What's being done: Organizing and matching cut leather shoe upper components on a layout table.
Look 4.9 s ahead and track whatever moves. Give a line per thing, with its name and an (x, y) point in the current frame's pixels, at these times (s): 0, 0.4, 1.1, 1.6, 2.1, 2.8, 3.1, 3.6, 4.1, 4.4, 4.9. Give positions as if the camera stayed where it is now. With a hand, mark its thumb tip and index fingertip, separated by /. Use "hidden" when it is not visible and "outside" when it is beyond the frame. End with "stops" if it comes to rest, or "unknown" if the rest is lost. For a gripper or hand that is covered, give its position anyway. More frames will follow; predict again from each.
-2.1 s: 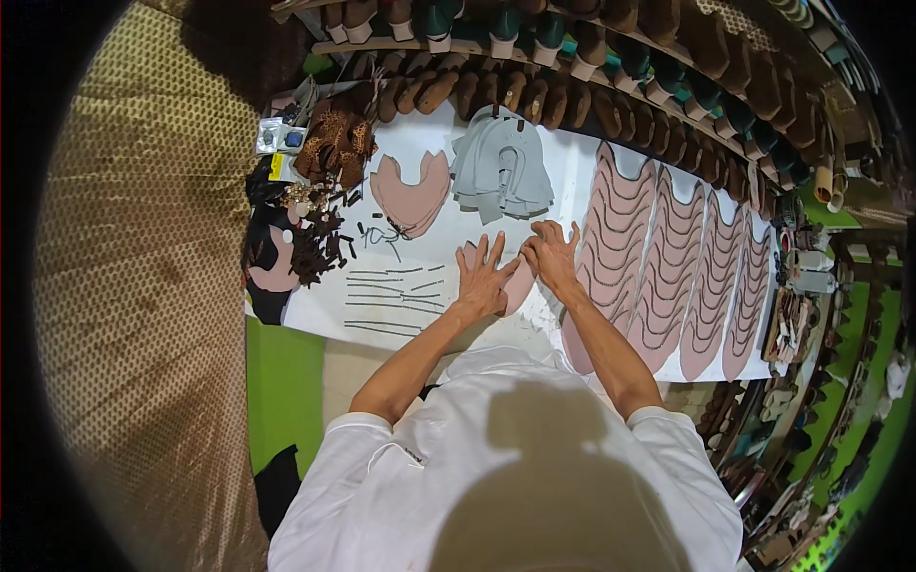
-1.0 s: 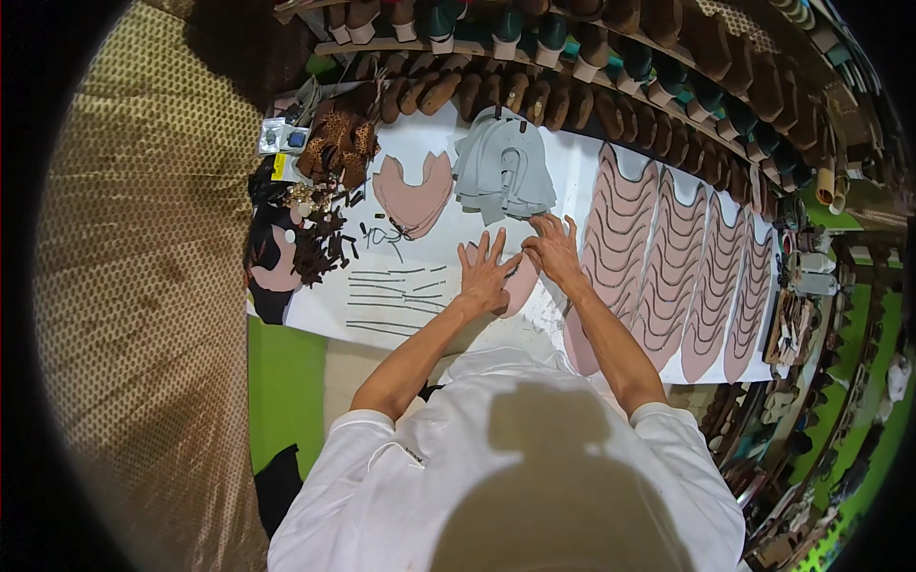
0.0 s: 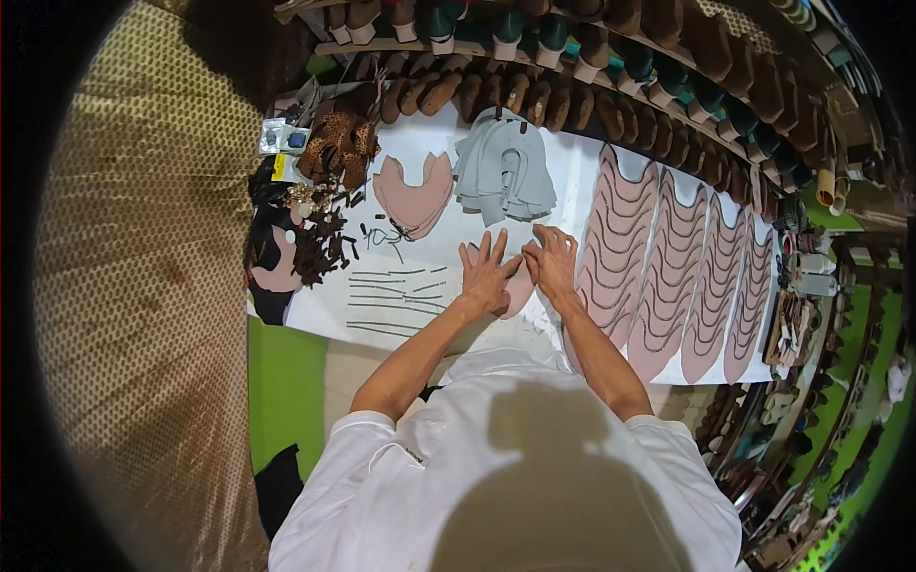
pink leather shoe upper with black edging: (514, 296) (514, 295) (512, 295) (509, 297) (485, 306) (487, 305) (487, 305) (514, 306) (523, 296) stops
short black reinforcement strip: hidden hidden hidden hidden (434, 302) (431, 300) (481, 279) (564, 246) (560, 249) (540, 241) (526, 243)
right hand: (526, 256)/(526, 248) (526, 252)/(531, 248) (527, 249)/(532, 247) (530, 248)/(535, 245) (514, 268)/(515, 263) (449, 327)/(451, 323) (482, 300)/(485, 295) (571, 248)/(571, 241) (563, 255)/(564, 249) (547, 245)/(549, 242) (535, 244)/(532, 243)

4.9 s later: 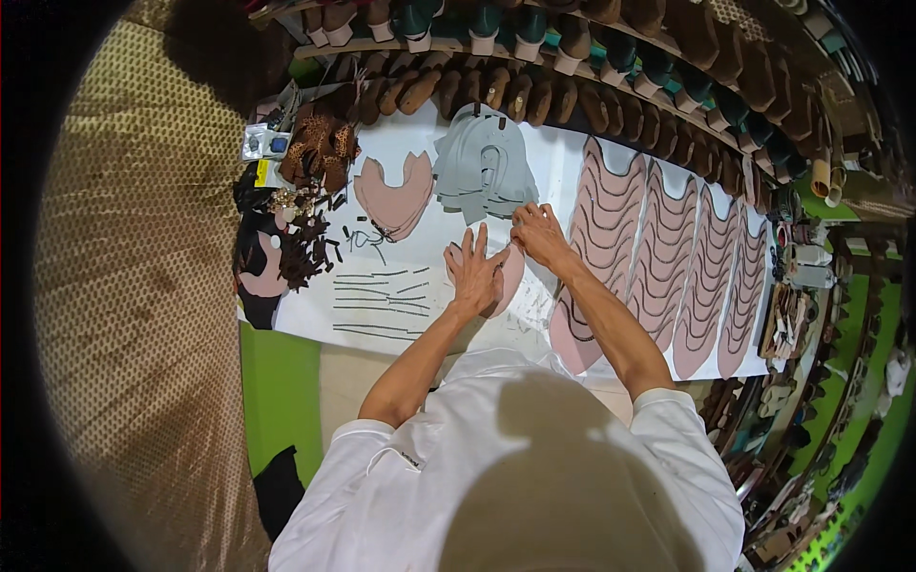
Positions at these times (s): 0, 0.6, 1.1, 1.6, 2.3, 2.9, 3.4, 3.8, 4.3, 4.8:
left hand: (494, 277)/(508, 255) (495, 273)/(506, 251) (496, 274)/(510, 247) (498, 273)/(510, 243) (497, 273)/(510, 242) (494, 275)/(498, 246) (463, 287)/(438, 263) (453, 274)/(445, 271) (469, 269)/(463, 265) (429, 234)/(419, 226)
right hand: (520, 241)/(517, 241) (519, 235)/(516, 236) (521, 239)/(519, 239) (518, 251)/(518, 242) (516, 248)/(516, 240) (521, 249)/(516, 235) (522, 266)/(534, 254) (516, 270)/(521, 268) (535, 270)/(544, 266) (541, 225)/(554, 218)

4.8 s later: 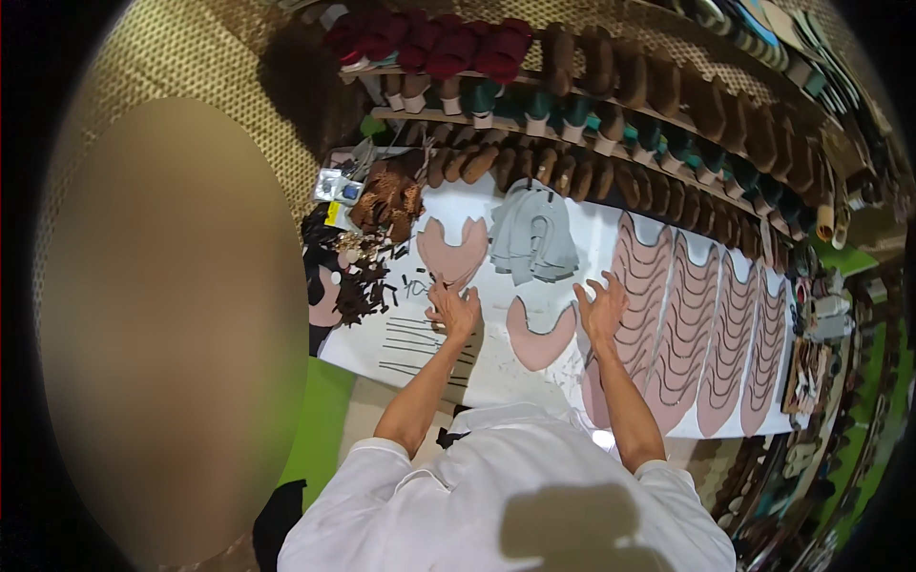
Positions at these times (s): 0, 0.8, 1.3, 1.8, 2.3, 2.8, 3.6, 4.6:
stack of grey lining pieces: (532, 233) (532, 233) (532, 233) (532, 233) (524, 239) (537, 241) (458, 232) (456, 217)
stack of pink leather uppers: (452, 259) (458, 266) (461, 268) (433, 270) (415, 274) stops
left hand: (476, 293)/(467, 285) (441, 267)/(431, 270) (444, 267)/(436, 263) (421, 261)/(398, 244) (507, 228)/(480, 216) (528, 239)/(507, 230) (455, 258)/(450, 232) (472, 309)/(465, 293)
right hand: (577, 289)/(588, 283) (534, 294)/(544, 285) (542, 286)/(552, 278) (558, 255)/(576, 238) (544, 236)/(563, 211) (558, 245)/(569, 236) (481, 248)/(479, 221) (520, 339)/(511, 337)

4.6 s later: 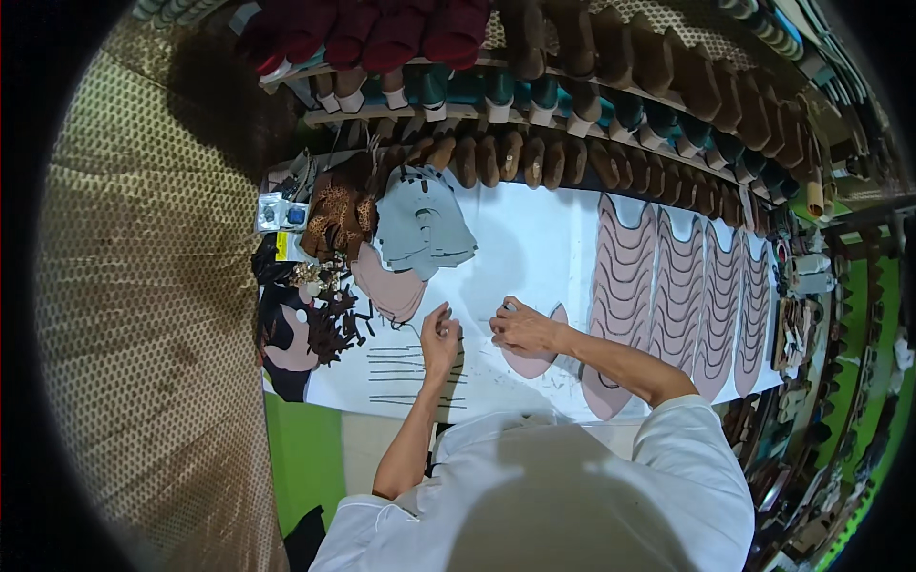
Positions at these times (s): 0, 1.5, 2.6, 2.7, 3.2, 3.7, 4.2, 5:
pink leather shoe upper with black edging: (531, 359) (552, 242) (527, 296) (518, 303) (514, 304) (525, 300) (557, 239) (553, 242)
left hand: (457, 321)/(446, 303) (521, 257)/(514, 250) (549, 330)/(551, 331) (524, 350)/(527, 350) (484, 283)/(479, 290) (494, 277)/(490, 280) (526, 220)/(517, 227) (527, 218)/(519, 221)
right hand: (512, 344)/(502, 342) (568, 260)/(573, 255) (510, 278)/(506, 272) (528, 305)/(528, 299) (538, 293)/(540, 300) (550, 282)/(552, 288) (586, 222)/(587, 233) (570, 242)/(573, 254)

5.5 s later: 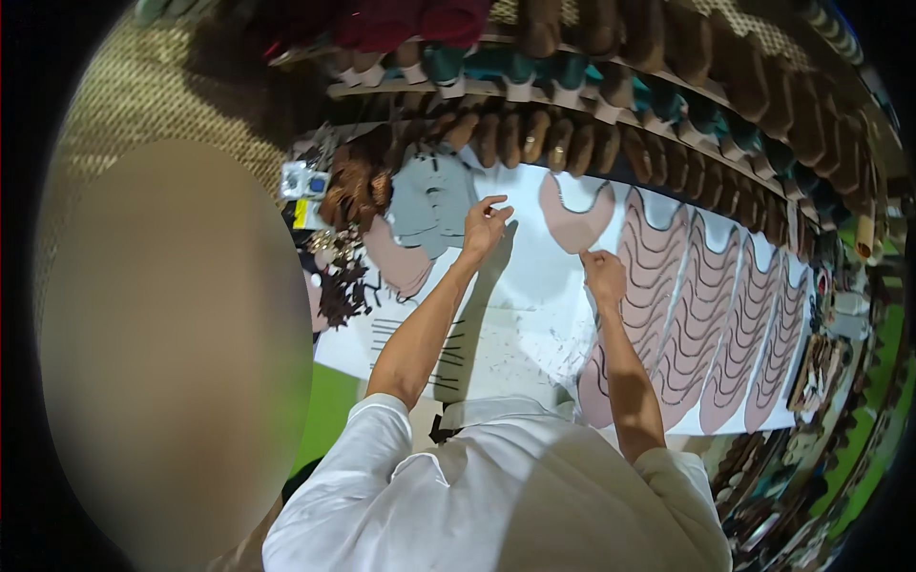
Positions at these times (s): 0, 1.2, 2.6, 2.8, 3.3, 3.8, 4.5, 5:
plain pink leather shoe upper: hidden hidden (387, 262) (362, 274) (368, 263) (483, 296) (515, 372) (508, 377)
left hand: (513, 209)/(506, 200) (406, 306)/(402, 294) (398, 266)/(400, 257) (378, 275)/(379, 266) (382, 260)/(378, 244) (490, 289)/(490, 275) (512, 381)/(521, 372) (466, 385)/(469, 378)
right hand: (583, 252)/(587, 265) (429, 276)/(424, 272) (446, 206)/(438, 184) (454, 203)/(451, 184) (431, 263)/(436, 225) (516, 291)/(517, 284) (535, 382)/(535, 375) (508, 385)/(512, 378)

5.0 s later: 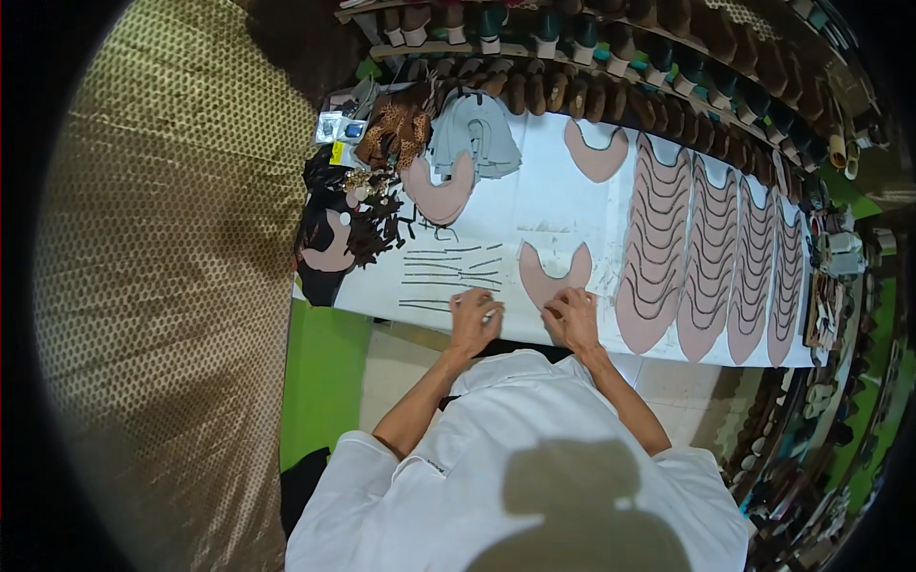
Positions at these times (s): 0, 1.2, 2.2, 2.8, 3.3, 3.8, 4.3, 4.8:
long black reinforcement strip: (447, 283) (464, 286) (555, 294) (545, 280) (536, 265) (535, 255) stops
left hand: (502, 318)/(505, 311) (462, 307)/(466, 295) (535, 279)/(534, 276) (511, 263)/(522, 255) (521, 262)/(524, 252) stops
right hand: (545, 314)/(548, 308) (479, 305)/(485, 302) (578, 314)/(581, 313) (551, 294)/(556, 288) (538, 278)/(542, 277) (543, 256)/(546, 256) (537, 253)/(540, 253) (539, 250)/(542, 245)

